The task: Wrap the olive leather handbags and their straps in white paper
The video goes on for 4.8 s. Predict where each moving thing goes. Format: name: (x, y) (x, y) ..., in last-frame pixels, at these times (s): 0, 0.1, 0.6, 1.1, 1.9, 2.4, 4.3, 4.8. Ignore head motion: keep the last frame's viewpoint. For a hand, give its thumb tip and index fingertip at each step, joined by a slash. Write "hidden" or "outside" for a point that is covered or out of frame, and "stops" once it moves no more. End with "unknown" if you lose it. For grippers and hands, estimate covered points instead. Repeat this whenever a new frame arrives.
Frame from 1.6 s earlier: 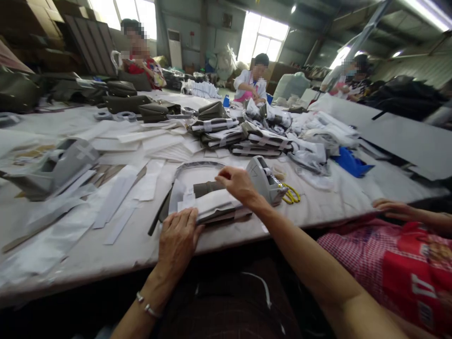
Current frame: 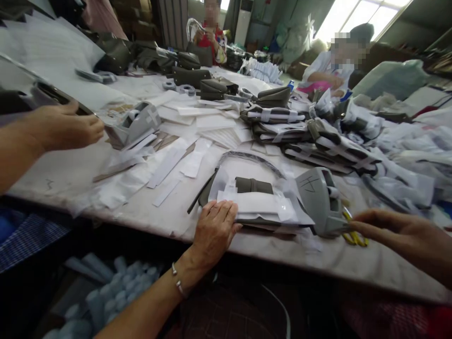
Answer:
piece of clear tape: (347, 217) (300, 210) (211, 185) (215, 214) (215, 214) (215, 214) hidden hidden
left hand: (239, 222)/(239, 208) (239, 223)/(239, 208) (238, 221)/(238, 207) (238, 222)/(238, 207) (230, 246)/(233, 227) (173, 193)/(170, 188) unknown
right hand: (348, 226)/(344, 231) (305, 212)/(306, 217) (228, 195)/(230, 193) (232, 184)/(230, 172) (227, 198)/(224, 192) (228, 197)/(225, 194) unknown

